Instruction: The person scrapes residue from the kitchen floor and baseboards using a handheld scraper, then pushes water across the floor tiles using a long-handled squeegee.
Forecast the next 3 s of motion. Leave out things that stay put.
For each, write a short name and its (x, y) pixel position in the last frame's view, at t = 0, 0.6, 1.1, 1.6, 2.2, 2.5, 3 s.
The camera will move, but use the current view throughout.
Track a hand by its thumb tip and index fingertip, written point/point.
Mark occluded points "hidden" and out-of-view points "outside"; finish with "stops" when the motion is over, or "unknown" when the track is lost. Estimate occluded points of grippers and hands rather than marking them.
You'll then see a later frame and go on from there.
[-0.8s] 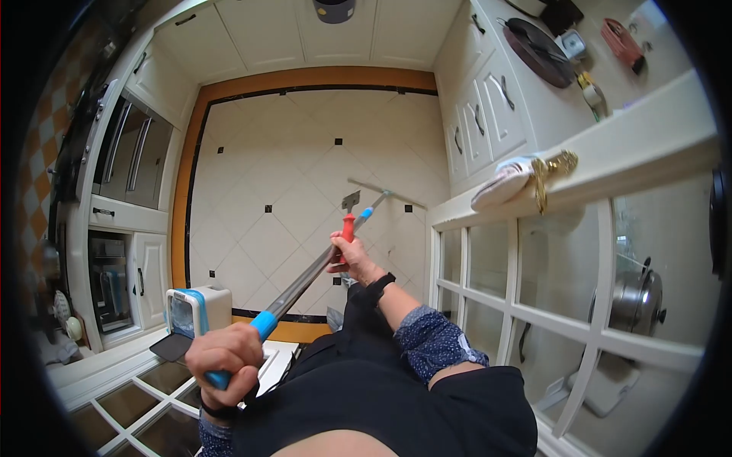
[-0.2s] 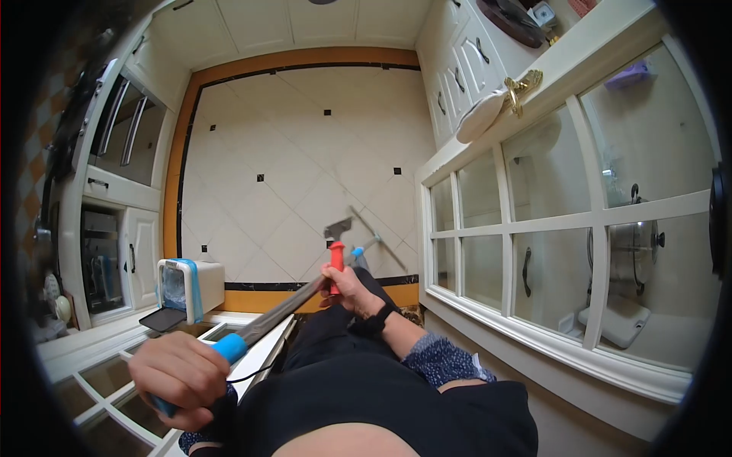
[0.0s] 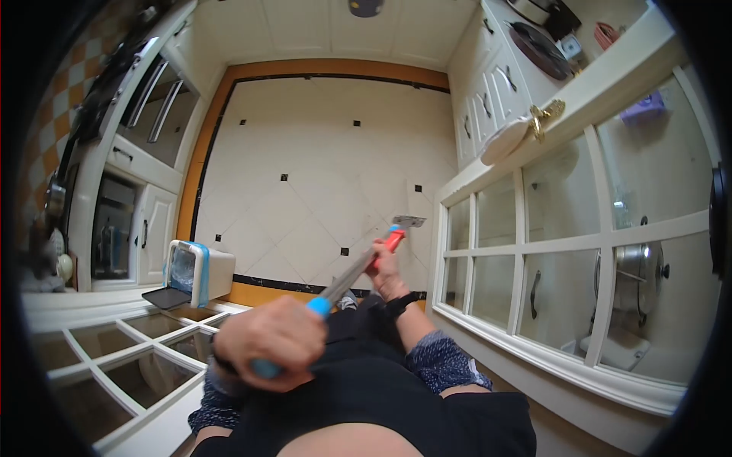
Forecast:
long-handled squeegee with blue grips: (352, 274) (296, 299) (294, 379) (261, 257) (237, 160) (224, 173) (257, 123)
red-handled scraper: (395, 238) (308, 236) (289, 327) (273, 219) (263, 159) (254, 180) (262, 130)
left hand: (307, 372)/(279, 364) (300, 397)/(291, 407) outside (215, 347)/(225, 355) (137, 184)/(132, 202) (96, 173)/(89, 202) (226, 130)/(224, 142)
right hand: (372, 243)/(372, 238) (299, 252)/(298, 250) (289, 343)/(294, 345) (265, 235)/(266, 232) (255, 172)/(256, 175) (244, 191)/(246, 197) (256, 141)/(256, 143)

